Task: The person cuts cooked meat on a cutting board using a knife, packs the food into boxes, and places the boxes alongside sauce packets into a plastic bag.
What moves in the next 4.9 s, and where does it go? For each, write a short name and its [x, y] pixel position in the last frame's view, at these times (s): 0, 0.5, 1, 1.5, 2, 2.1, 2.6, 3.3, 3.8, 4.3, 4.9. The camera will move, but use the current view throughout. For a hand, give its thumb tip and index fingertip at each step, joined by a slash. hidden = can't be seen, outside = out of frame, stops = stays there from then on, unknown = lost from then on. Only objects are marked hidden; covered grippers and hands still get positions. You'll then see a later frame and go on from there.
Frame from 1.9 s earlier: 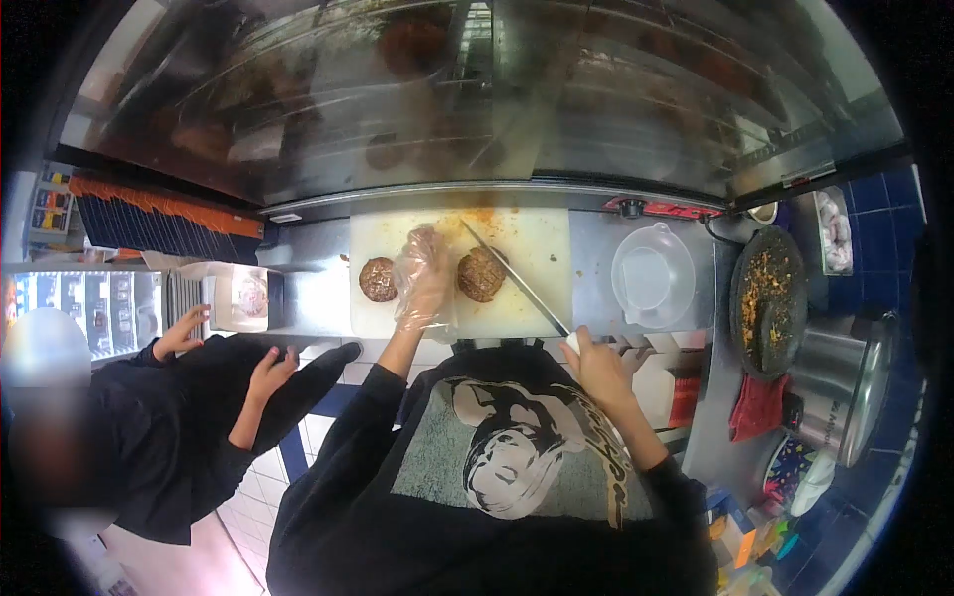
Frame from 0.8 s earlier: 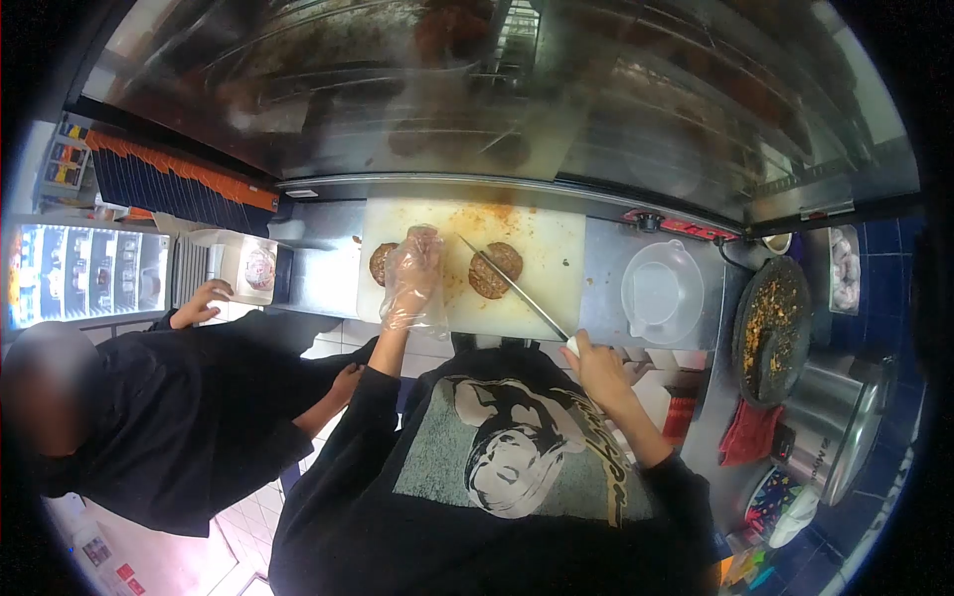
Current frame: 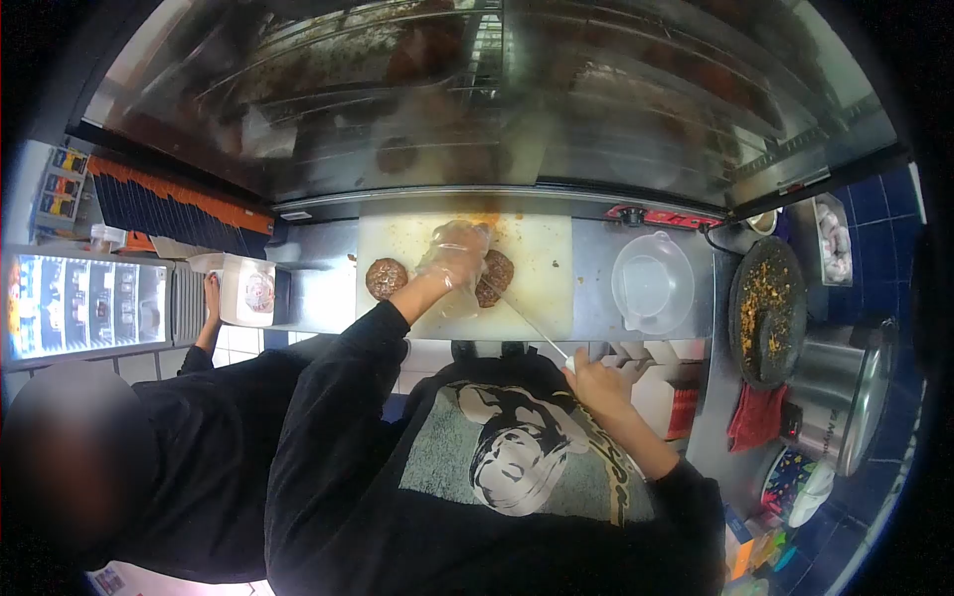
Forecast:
large knife with white handle: [531, 322] [526, 324] [513, 298] [535, 296] [583, 320] [586, 321] [541, 301] [522, 325] [495, 319] stops
round brown meat patty: [492, 277] [484, 278] [484, 278] [484, 278] [482, 277] [484, 277] [489, 282] [511, 275] stops
round brown meat patty: [386, 279] [386, 279] [386, 279] [386, 279] [386, 279] [386, 279] [386, 279] [450, 298] [471, 302] stops
thin strip of meat: hidden [480, 254] [447, 255] [419, 241] [391, 226] stops
left hand: [482, 264]/[476, 244] [472, 260]/[459, 244] [430, 253]/[424, 244] [390, 226]/[392, 217] [465, 252]/[469, 244] [472, 266]/[476, 253] [479, 304]/[475, 271] [466, 315]/[434, 279] [428, 253]/[417, 235] [460, 248]/[456, 237] [458, 236]/[452, 221]
right hand: [564, 371]/[583, 364] [560, 378]/[581, 374] [557, 359]/[578, 350] [582, 354]/[603, 341] [605, 398]/[616, 386] [608, 399]/[618, 391] [581, 354]/[598, 348] [561, 382]/[576, 371] [527, 356]/[546, 346] stops

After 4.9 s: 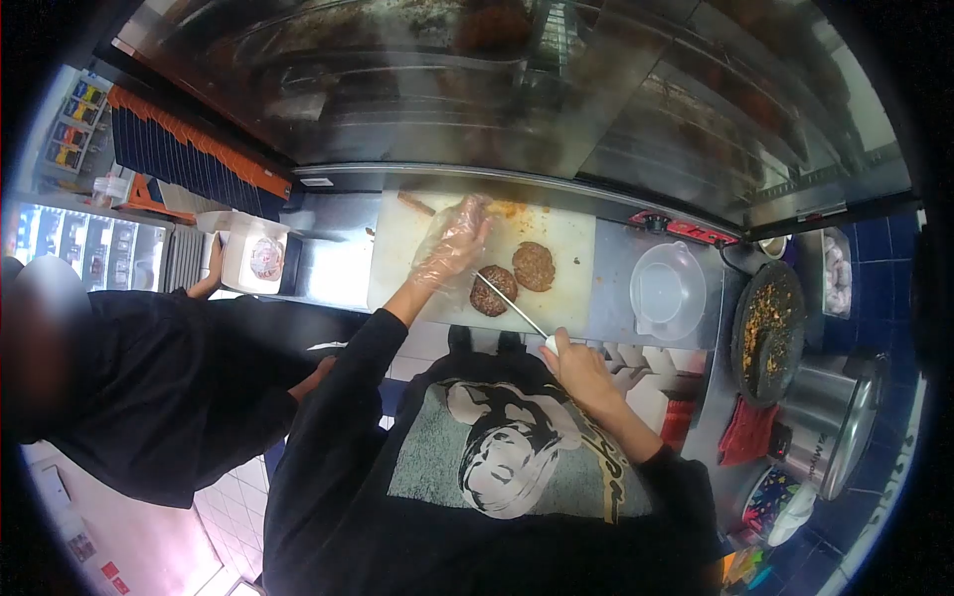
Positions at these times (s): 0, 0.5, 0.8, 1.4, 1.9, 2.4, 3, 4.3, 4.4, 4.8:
large knife with white handle: [516, 310] [516, 303] [515, 302] [513, 303] [507, 299] [509, 299] [509, 298] [487, 305] stops
left hand: [488, 220]/[484, 205] [494, 222]/[488, 211] [494, 222]/[489, 212] [499, 223]/[496, 215] [504, 223]/[502, 209] [504, 223]/[503, 215] [505, 217]/[505, 210] [485, 226]/[483, 214] [489, 227]/[488, 215] [504, 233]/[505, 223]
right hand: [542, 351]/[562, 343] [543, 345]/[564, 339] [544, 342]/[564, 337] [535, 343]/[554, 338] [529, 344]/[548, 340] [529, 346]/[548, 341] [523, 342]/[541, 337] [501, 349]/[521, 349] stops

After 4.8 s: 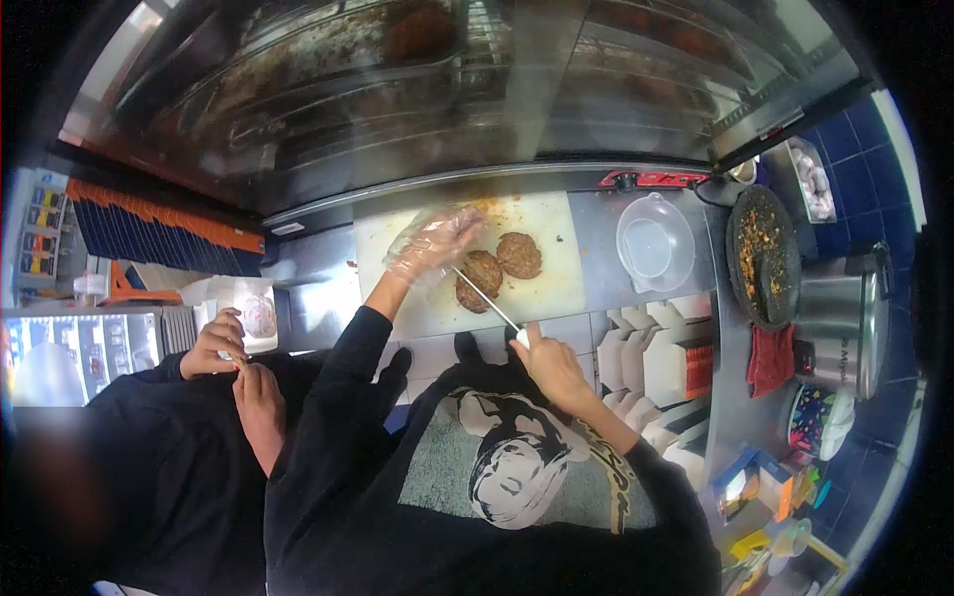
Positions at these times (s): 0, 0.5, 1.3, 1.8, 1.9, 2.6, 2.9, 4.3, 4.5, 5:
large knife with white handle: [487, 301] [513, 295] [505, 284] [510, 289] [506, 286] [498, 285] [495, 284] [517, 282] [515, 279] [580, 268]
left hand: [481, 230]/[480, 221] [503, 243]/[498, 239] [492, 224]/[488, 217] [497, 231]/[494, 219] [491, 229]/[487, 217] [495, 310]/[452, 267] [491, 306]/[456, 269] [487, 269]/[457, 250] [456, 243]/[432, 236] [458, 283]/[491, 254]
right hand: [514, 346]/[534, 336] [539, 338]/[558, 325] [523, 319]/[543, 313] [526, 326]/[545, 322] [524, 325]/[542, 320] [534, 339]/[552, 332] [530, 341]/[547, 334] [555, 334]/[570, 330] [556, 332]/[571, 328] [614, 333]/[624, 326]

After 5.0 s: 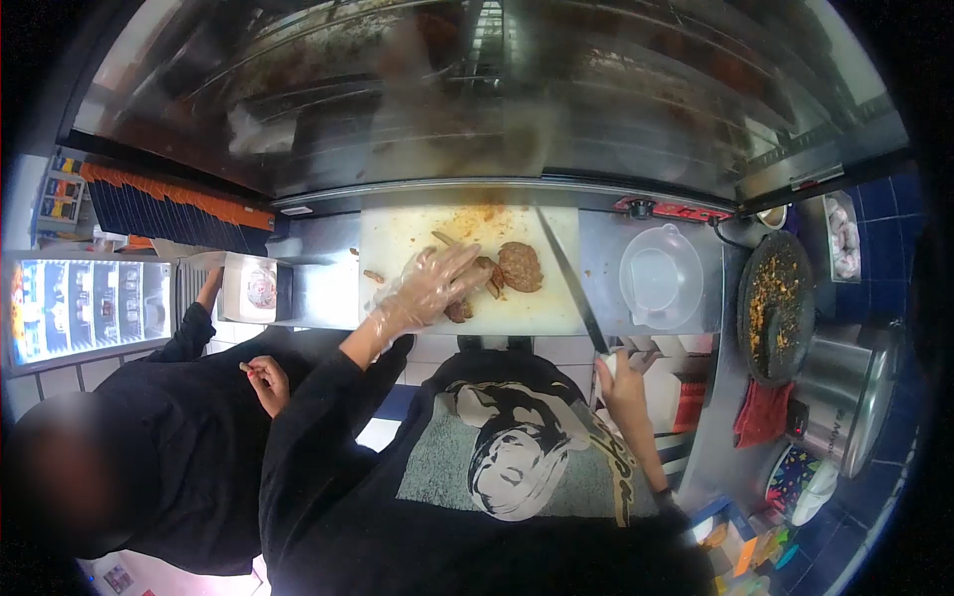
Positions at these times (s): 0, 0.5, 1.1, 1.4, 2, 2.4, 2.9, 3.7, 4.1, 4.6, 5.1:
large knife with white handle: [575, 292] [602, 295] [594, 282] [592, 277] [575, 273] [519, 264] [500, 245] [484, 248] [484, 248] [484, 248] [500, 244]
round brown meat patty: [468, 295] [493, 289] hidden hidden hidden hidden hidden hidden hidden hidden hidden
bunch of sliced meat pieces: hidden hidden [516, 283] [512, 282] [456, 281] [250, 311] [261, 284] [267, 294] stops
left hand: [449, 290]/[484, 267] [479, 300]/[540, 259] [500, 302]/[529, 267] [504, 301]/[515, 275] [451, 296]/[449, 272] [250, 313]/[248, 298] [266, 289]/[262, 279] [350, 309]/[391, 287] [426, 326]/[470, 307] [422, 354]/[465, 326] [424, 351]/[441, 325]
right hand: [598, 364]/[611, 359] [620, 368]/[633, 362] [624, 354]/[637, 346] [626, 348]/[640, 340] [615, 337]/[628, 330] [571, 303]/[584, 291] [551, 289]/[556, 266] [440, 298]/[440, 281] [482, 298]/[483, 290] [525, 273]/[520, 273] [559, 284]/[561, 264]

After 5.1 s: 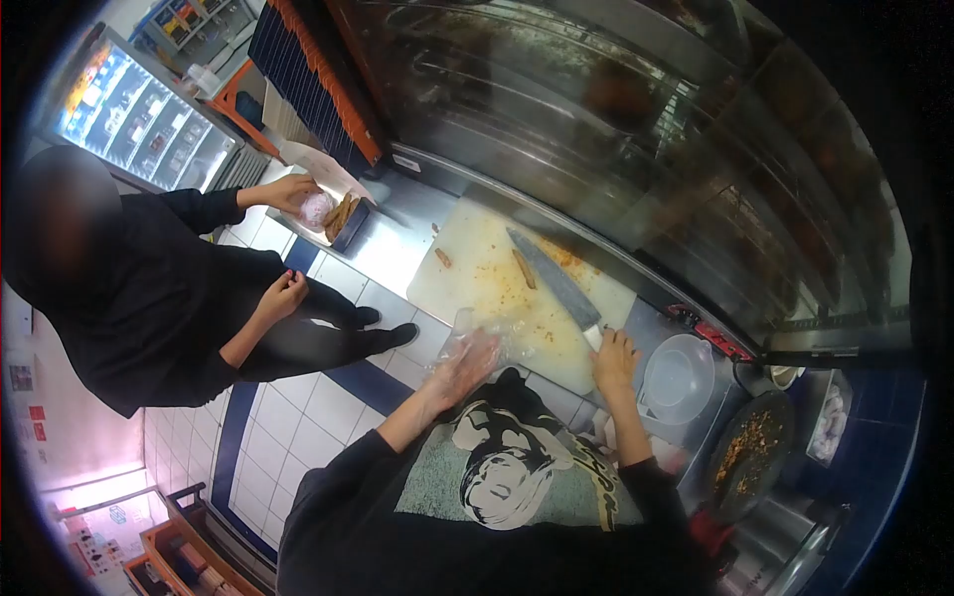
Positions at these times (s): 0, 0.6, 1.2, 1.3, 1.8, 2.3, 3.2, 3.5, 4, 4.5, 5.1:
large knife with white handle: [563, 291] [532, 301] [545, 300] [545, 300] [545, 300] [545, 300] hidden hidden hidden hidden hidden
bunch of sliced meat pieces: [341, 216] [341, 216] [341, 216] [341, 216] [362, 251] [434, 550] outside outside outside stops
takeout box with wrapped rice: [326, 209] [326, 209] [326, 209] [326, 209] [338, 247] [416, 543] outside outside outside stops
left hand: [463, 344]/[482, 332] [538, 354]/[527, 334] [286, 227]/[274, 222] [292, 219]/[277, 219] [302, 242]/[309, 246] [362, 524]/[380, 505] outside outside outside outside outside
right hand: [596, 348]/[606, 333] [572, 364]/[581, 340] [358, 266]/[374, 254] [350, 235]/[371, 226] [373, 265]/[386, 246] [467, 579]/[480, 546] outside outside outside outside outside

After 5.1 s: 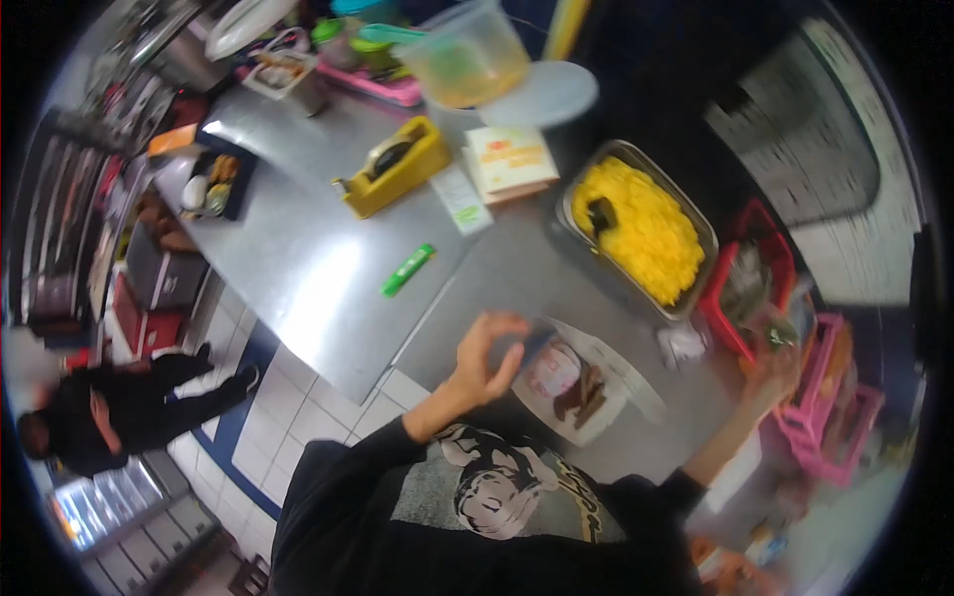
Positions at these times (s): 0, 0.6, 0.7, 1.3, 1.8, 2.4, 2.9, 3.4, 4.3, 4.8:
small clear bag of greens: [772, 334] [582, 378] [582, 380] hidden hidden [581, 388] hidden hidden hidden hidden
brown sauce packet: hidden hidden hidden hidden [825, 459] [662, 430] hidden hidden hidden hidden
green highlighter: [408, 270] [408, 270] [408, 270] [408, 270] [408, 270] [408, 270] [410, 268] [432, 306] [463, 189] [462, 198]
left hand: [516, 349]/[517, 319] [563, 373]/[584, 357] [564, 374]/[586, 355] [562, 366]/[570, 357] [582, 385]/[585, 367] [564, 397]/[580, 380] [394, 290]/[387, 269] [388, 297]/[391, 284] [446, 258]/[438, 235] [451, 291]/[442, 274]
right hand: [772, 350]/[790, 336] [794, 425]/[794, 418] [821, 421]/[827, 415] [825, 456]/[818, 457] [829, 458]/[818, 468] [684, 426]/[688, 412] [474, 305]/[461, 273] [412, 304]/[426, 300] [440, 179]/[446, 172] [438, 190]/[447, 184]

